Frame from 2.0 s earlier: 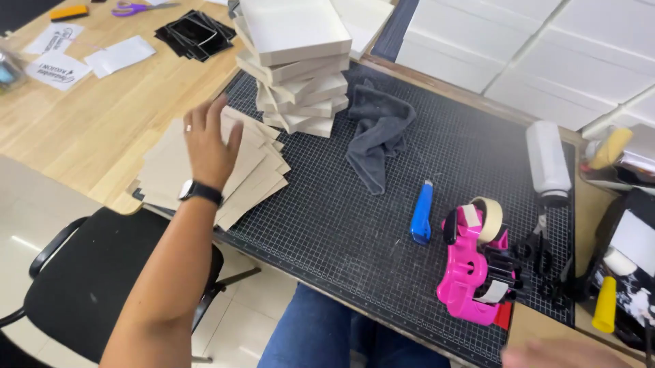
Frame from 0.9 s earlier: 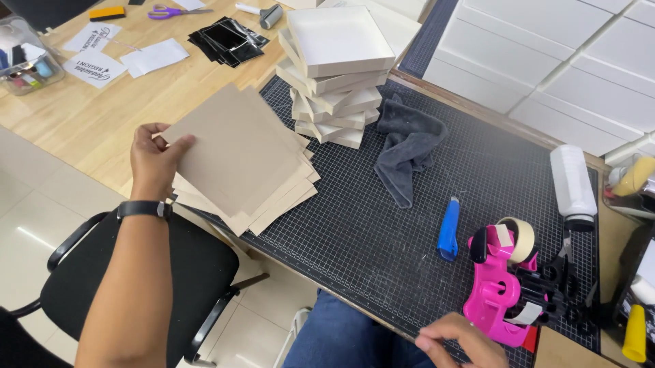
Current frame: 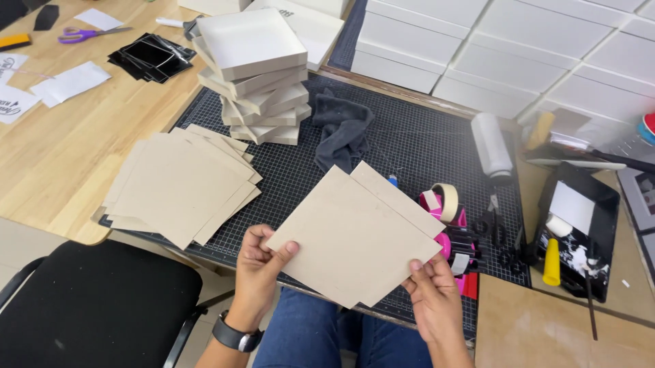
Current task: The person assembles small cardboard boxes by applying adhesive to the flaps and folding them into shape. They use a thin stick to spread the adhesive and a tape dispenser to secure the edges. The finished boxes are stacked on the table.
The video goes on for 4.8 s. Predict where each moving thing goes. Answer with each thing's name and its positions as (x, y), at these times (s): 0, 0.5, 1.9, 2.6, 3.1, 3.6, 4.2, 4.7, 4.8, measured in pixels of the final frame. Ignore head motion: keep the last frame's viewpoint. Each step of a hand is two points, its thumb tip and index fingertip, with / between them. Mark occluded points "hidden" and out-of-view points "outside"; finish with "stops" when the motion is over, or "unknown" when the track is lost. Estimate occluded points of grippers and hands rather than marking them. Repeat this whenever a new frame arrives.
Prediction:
beige and white cardboard box blank: (354, 234) (382, 247) (377, 245) (375, 261) (365, 248) (385, 259) (348, 247) (363, 252) (365, 252)
left hand: (292, 245)/(274, 238) (319, 260)/(300, 254) (390, 319)/(361, 262) (333, 254)/(343, 246) (324, 242)/(329, 228) (384, 261)/(409, 215) (393, 268)/(414, 244) (378, 262)/(410, 245) (382, 260)/(411, 244)
right hand: (415, 264)/(417, 245) (442, 272)/(442, 252) (365, 322)/(381, 268) (417, 270)/(421, 250) (407, 261)/(418, 248) (405, 269)/(419, 256) (388, 278)/(421, 254) (646, 338)/(652, 336) (598, 320)/(628, 315)

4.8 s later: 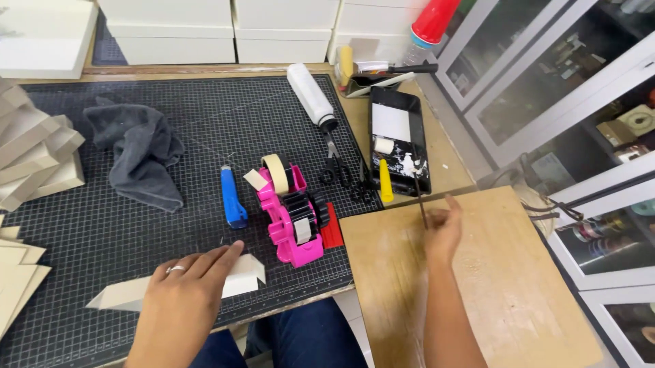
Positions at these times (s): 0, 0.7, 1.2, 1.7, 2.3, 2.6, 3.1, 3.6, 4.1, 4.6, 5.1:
thin dark glue brush: (421, 199) (435, 194) (433, 192) (364, 267) (339, 266) (333, 265) (341, 270) (340, 266) (348, 271) (434, 192) (414, 208)
left hand: (214, 276)/(236, 243) (225, 277)/(238, 247) (228, 270)/(236, 249) (234, 260)/(231, 262) (235, 265)/(228, 267) (236, 265)/(229, 267) (235, 263)/(228, 265) (236, 263)/(229, 266) (235, 264)/(228, 267) (231, 272)/(227, 271) (249, 263)/(224, 270)
right hand: (432, 211)/(448, 197) (433, 190)/(430, 188) (438, 193)/(434, 192) (378, 260)/(363, 256) (347, 256)/(335, 259) (345, 257)/(333, 259) (352, 258)/(339, 262) (352, 255)/(338, 259) (364, 256)/(351, 263) (439, 187)/(434, 187) (432, 239)/(442, 235)

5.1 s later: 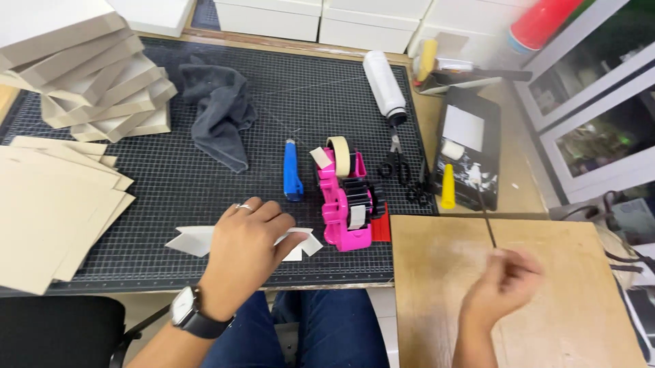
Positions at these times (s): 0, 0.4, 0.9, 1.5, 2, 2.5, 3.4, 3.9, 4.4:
beige and white cardboard box blank: (244, 242) (242, 245) (230, 240) (215, 227) stops
left hand: (308, 233)/(284, 234) (310, 237)/(280, 235) (281, 235)/(280, 235) (265, 229)/(273, 220) (267, 226)/(275, 218) (277, 239)/(279, 216) (278, 240)/(281, 216) (279, 242)/(281, 218) (272, 244)/(279, 216)
right hand: (492, 255)/(506, 254) (317, 256)/(312, 229) (295, 259)/(288, 236) (272, 246)/(282, 222) (272, 244)/(281, 224) (273, 242)/(283, 224) (274, 244)/(284, 226) (275, 246)/(285, 223) (274, 250)/(283, 224)

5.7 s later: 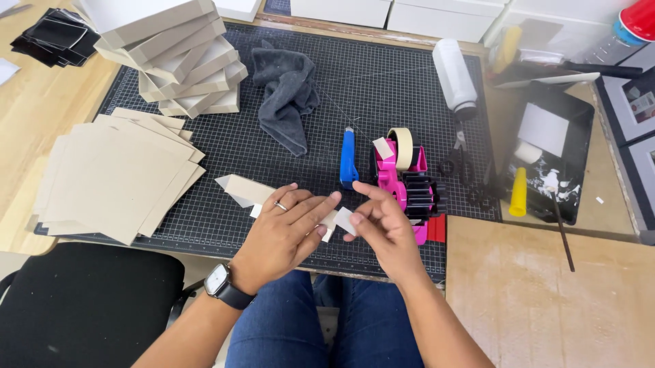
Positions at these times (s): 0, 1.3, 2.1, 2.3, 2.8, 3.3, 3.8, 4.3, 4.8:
left hand: (328, 227)/(338, 198) (326, 229)/(333, 216) (327, 229)/(327, 211) (327, 228)/(327, 208) (328, 228)/(332, 213) (327, 228)/(332, 215) (328, 228)/(333, 213) (328, 227)/(331, 216) (331, 228)/(328, 219)
right hand: (354, 220)/(355, 186) (342, 219)/(347, 185) (343, 224)/(350, 188) (348, 220)/(356, 187) (340, 223)/(349, 187) (339, 223)/(347, 186) (342, 222)/(349, 188) (341, 222)/(347, 189) (337, 223)/(336, 200)

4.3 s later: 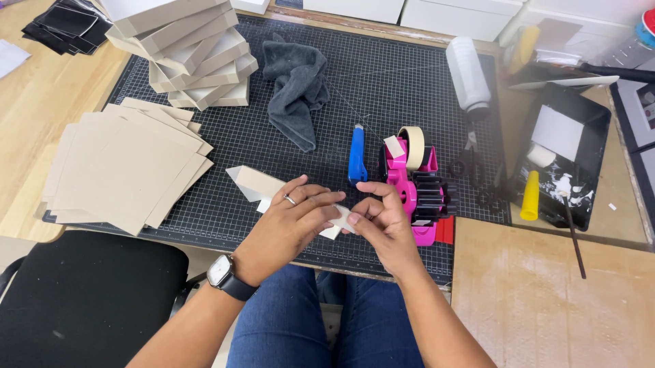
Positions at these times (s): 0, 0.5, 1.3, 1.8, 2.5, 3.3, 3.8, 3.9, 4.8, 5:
small red plastic scraper: (445, 230) (445, 230) (445, 230) (445, 230) (445, 228) (439, 203) (374, 207) (365, 213) (439, 163) (483, 205)
left hand: (338, 223)/(341, 211) (341, 223)/(338, 214) (342, 221)/(335, 215) (345, 224)/(336, 217) (342, 215)/(329, 215) (345, 206)/(352, 184) (343, 207)/(349, 185) (342, 206)/(349, 184) (335, 207)/(332, 150) (310, 194)/(334, 157)
right hand: (350, 218)/(358, 184) (346, 219)/(345, 196) (342, 218)/(342, 207) (352, 211)/(345, 210) (453, 219)/(463, 217) (431, 208)/(435, 201) (368, 211)/(371, 204) (364, 215)/(366, 209) (441, 177)/(451, 156) (480, 215)/(511, 190)

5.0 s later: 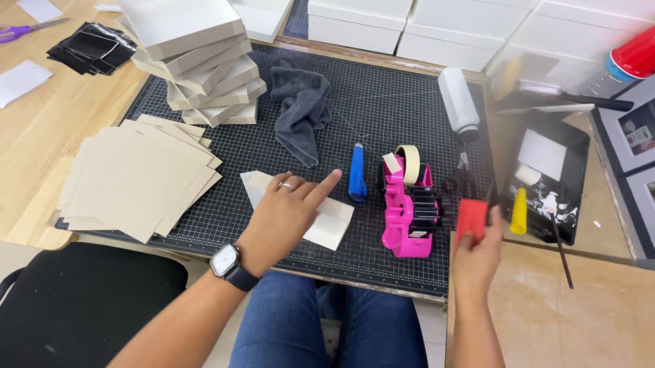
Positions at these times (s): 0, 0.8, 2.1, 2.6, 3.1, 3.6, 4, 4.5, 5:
beige and white cardboard box blank: (299, 210) (308, 201) (289, 222) (287, 226) (292, 224) (292, 224) (293, 224) (294, 225) (287, 226)
thin dark glue brush: (561, 247) (561, 247) (581, 238) (585, 237) (546, 257) (427, 283) (431, 281) (435, 277) (578, 240)
small red plastic scraper: (472, 220) (441, 243) stops
left hand: (310, 207)/(333, 173) (320, 175)/(294, 129) (346, 241)/(342, 217) (342, 244)/(343, 219) (346, 243)/(348, 224) (344, 241)/(354, 200) (346, 241)/(356, 196) (346, 243)/(358, 195) (330, 249)/(343, 196)
right hand: (469, 230)/(496, 205) (308, 254)/(301, 242) (585, 234)/(584, 235) (591, 240)/(582, 239) (568, 270)/(556, 267) (440, 291)/(426, 279) (441, 291)/(429, 279) (445, 285)/(433, 271) (585, 242)/(581, 240)

